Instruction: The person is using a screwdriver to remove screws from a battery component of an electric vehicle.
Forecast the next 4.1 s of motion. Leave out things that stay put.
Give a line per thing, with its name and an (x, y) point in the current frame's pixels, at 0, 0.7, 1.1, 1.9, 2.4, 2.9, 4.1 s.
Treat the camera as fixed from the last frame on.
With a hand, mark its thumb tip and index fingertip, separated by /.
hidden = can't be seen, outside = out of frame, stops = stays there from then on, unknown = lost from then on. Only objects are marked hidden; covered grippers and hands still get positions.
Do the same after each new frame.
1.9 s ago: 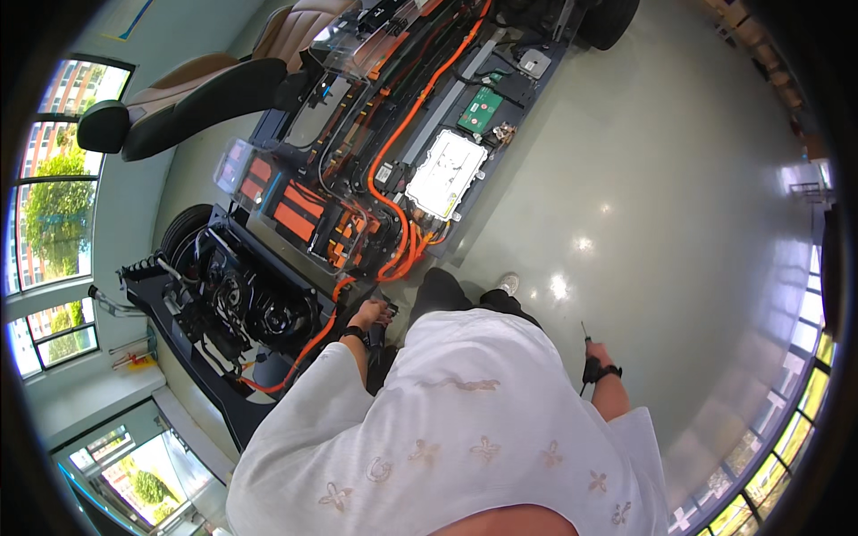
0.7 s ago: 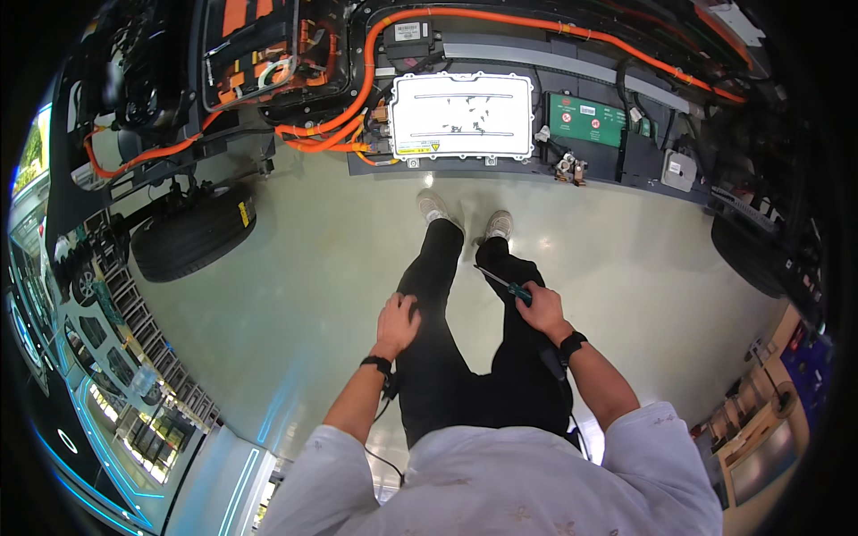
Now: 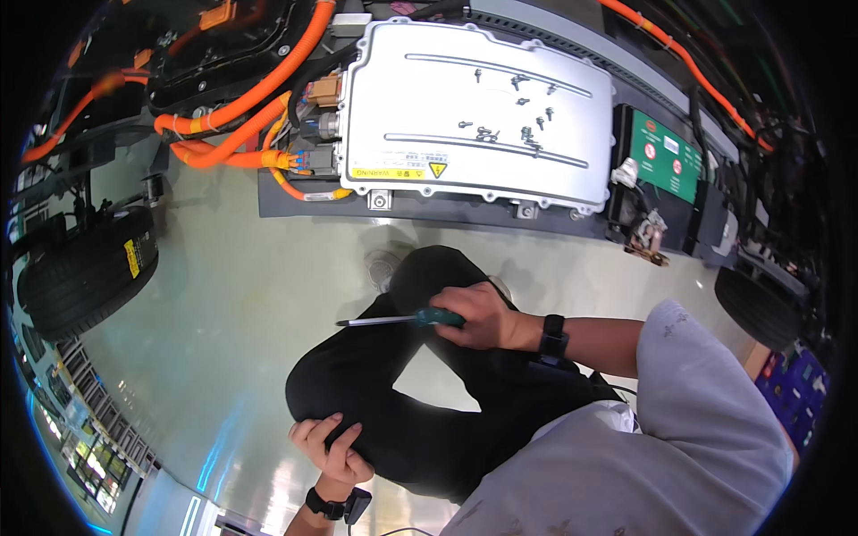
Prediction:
green-handled screwdriver: (420, 318) (505, 295) (600, 281) (588, 265) (581, 273) (602, 304) (556, 311)
small silver screw: hidden hidden hidden (562, 291) (534, 304) (510, 299) (476, 293)
left hand: (353, 442)/(356, 424) (455, 212)/(440, 203) (536, 156)/(519, 148) (548, 291)/(544, 287) (534, 304)/(533, 296) (508, 303)/(500, 293) (469, 292)/(479, 273)
right hand: (443, 317)/(439, 300) (517, 305)/(513, 288) (599, 290)/(604, 275) (580, 288)/(574, 270) (557, 306)/(557, 271) (610, 313)/(615, 286) (576, 294)/(548, 309)

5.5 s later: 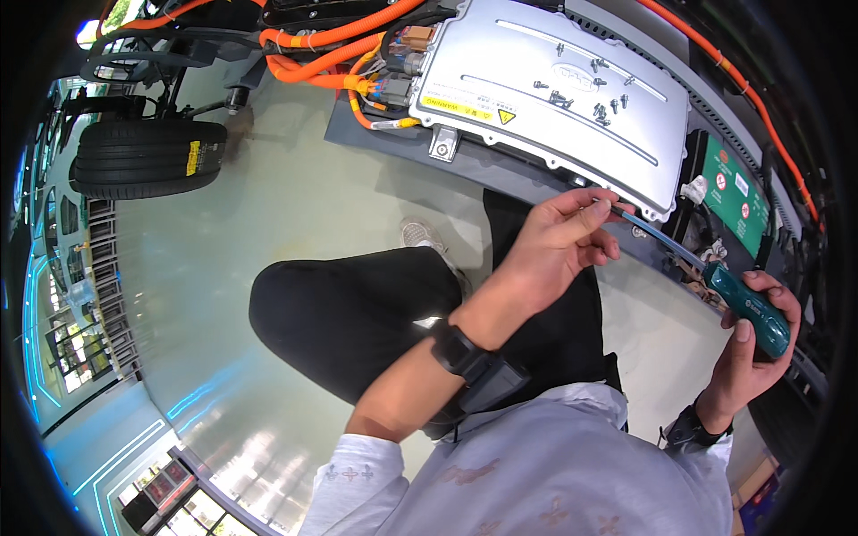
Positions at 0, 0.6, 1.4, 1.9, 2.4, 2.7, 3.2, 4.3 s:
green-handled screwdriver: (716, 277) (703, 245) (662, 168) (678, 187) (685, 178) (686, 175) (680, 150) (689, 176)
small silver screw: (607, 205) (622, 198) (588, 190) hidden hidden hidden hidden (661, 178)
left hand: (601, 197)/(614, 194) (612, 188)/(627, 194) (560, 179)/(569, 185) (657, 198)/(666, 163) (675, 202)/(673, 160) (667, 197)/(668, 158) (646, 193)/(653, 153) (644, 194)/(672, 159)
right hand: (737, 318)/(767, 285) (725, 270)/(751, 253) (733, 179)/(711, 101) (672, 198)/(708, 123) (725, 187)/(728, 123) (717, 172)/(721, 112) (690, 189)/(709, 107) (713, 188)/(720, 133)

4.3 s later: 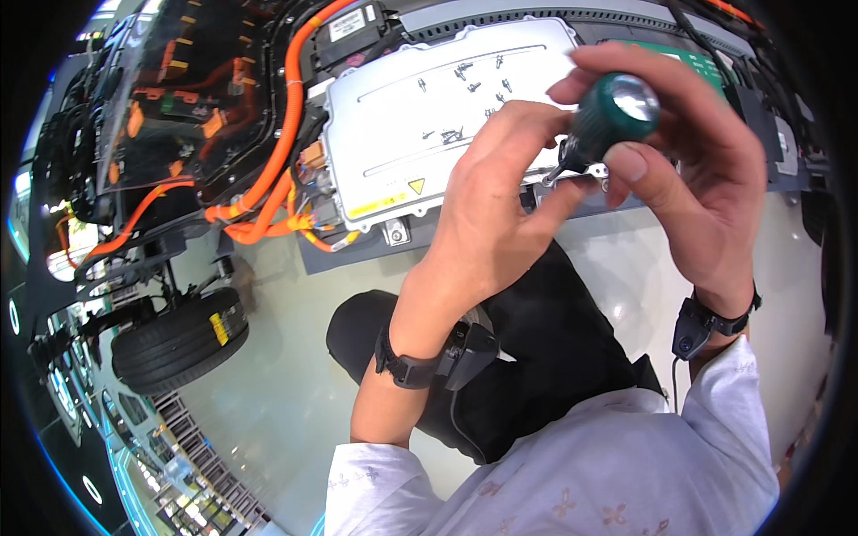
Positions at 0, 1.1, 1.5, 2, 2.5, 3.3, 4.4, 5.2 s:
green-handled screwdriver: (591, 135) (562, 124) (591, 116) (575, 96) (553, 106) (564, 90) (553, 84) (564, 105)
left hand: (570, 175)/(571, 123) (566, 168)/(565, 112) (566, 168)/(550, 118) (577, 171)/(534, 111) (567, 169)/(534, 101) (568, 156)/(540, 120) (561, 164)/(539, 100) (566, 172)/(532, 89)
right hand: (606, 150)/(586, 66) (538, 128)/(568, 56) (633, 109)/(654, 59) (671, 93)/(681, 56) (662, 103)/(669, 66) (669, 139)/(676, 98) (668, 109)/(668, 68) (678, 124)/(674, 78)

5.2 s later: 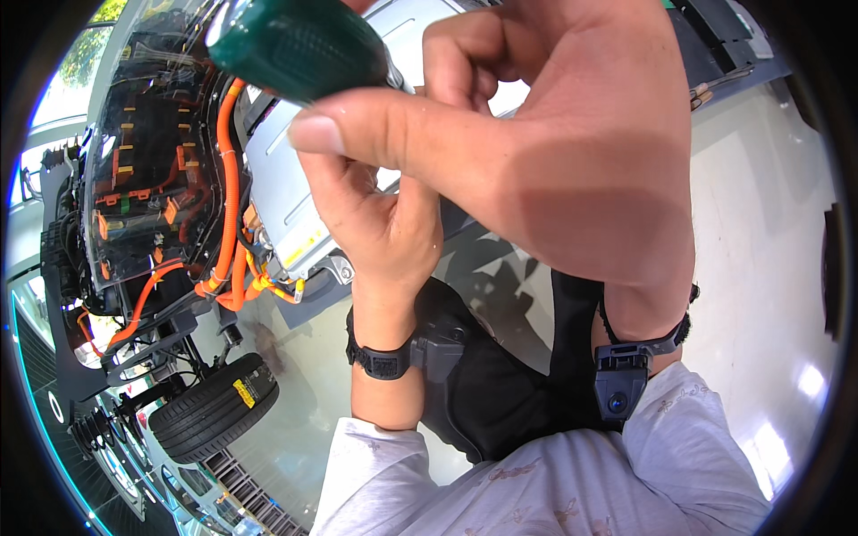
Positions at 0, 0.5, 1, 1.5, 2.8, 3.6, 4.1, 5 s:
green-handled screwdriver: (338, 66) (331, 44) (386, 20) (362, 45) (359, 52) (344, 31) (372, 62) (354, 43)
left hand: (422, 140)/(341, 69) (444, 132)/(370, 74) (445, 127)/(395, 70) (446, 120)/(389, 71) (441, 126)/(372, 82) (439, 116)/(368, 75) (446, 142)/(405, 93) (446, 130)/(409, 92)

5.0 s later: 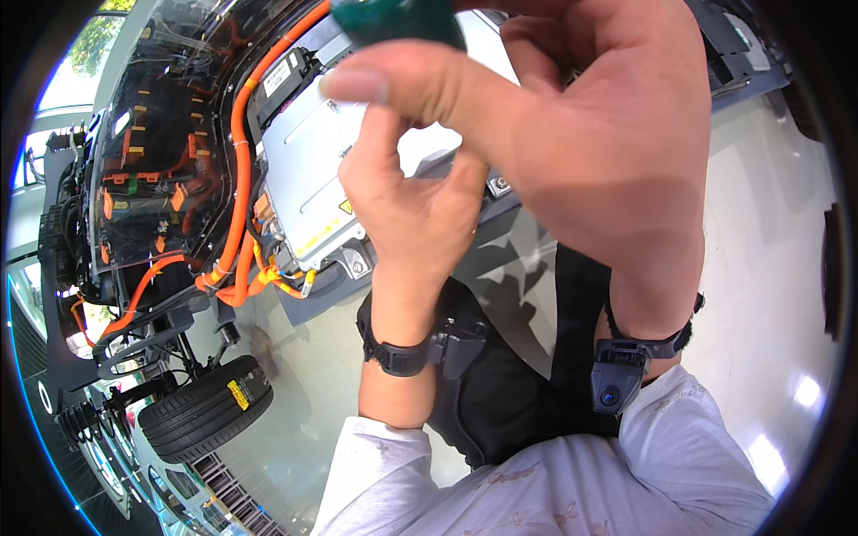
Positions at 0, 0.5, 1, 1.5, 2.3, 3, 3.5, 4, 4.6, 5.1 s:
green-handled screwdriver: (409, 27) (410, 27) (489, 84) (582, 21) (595, 9) (581, 9) (573, 21) (562, 24) (610, 28) (604, 36)
small silver screw: hidden hidden hidden (358, 90) (425, 90) (437, 101) (444, 104) (444, 107) (458, 120) (460, 108)
left hand: (475, 120)/(442, 83) (429, 128)/(418, 85) (338, 153)/(324, 156) (337, 92)/(358, 78) (410, 73)/(421, 73) (425, 79)/(439, 88) (435, 89)/(452, 94) (430, 93)/(446, 95) (439, 106)/(458, 108) (435, 100)/(457, 100)

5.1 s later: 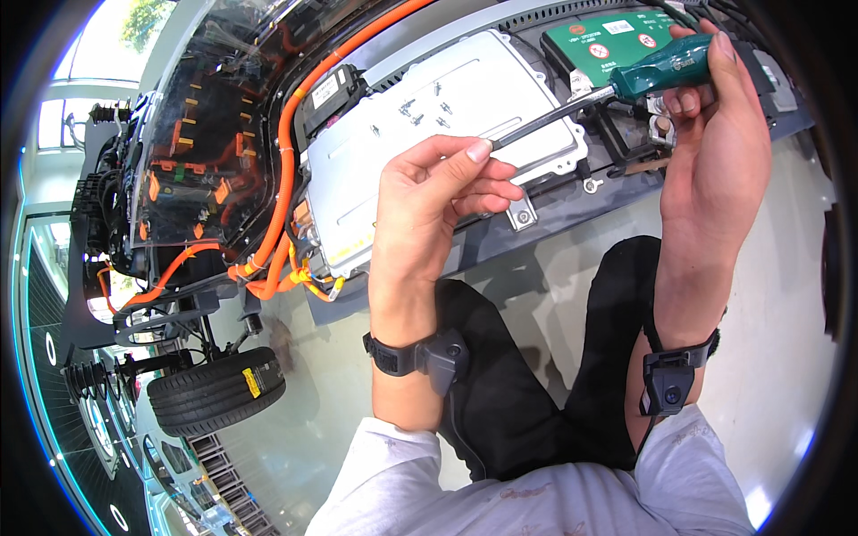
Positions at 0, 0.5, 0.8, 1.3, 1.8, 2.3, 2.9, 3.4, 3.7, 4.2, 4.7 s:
green-handled screwdriver: (626, 84) (607, 76) (599, 76) (588, 91) (602, 115) (616, 94) (626, 95) (623, 98) (618, 99) (593, 90) (582, 94)
small silver screw: (489, 147) (485, 146) (483, 148) (494, 156) (521, 166) (555, 161) (570, 157) (583, 165) (582, 166) hidden hidden
left hand: (467, 139)/(488, 139) (476, 138)/(493, 140) (474, 136)/(492, 141) (478, 141)/(498, 144) (511, 150)/(526, 155) (540, 152)/(560, 149) (555, 167)/(572, 145) (556, 167)/(569, 150) (555, 168)/(569, 150) (612, 141)/(583, 91) (594, 117)/(550, 56)

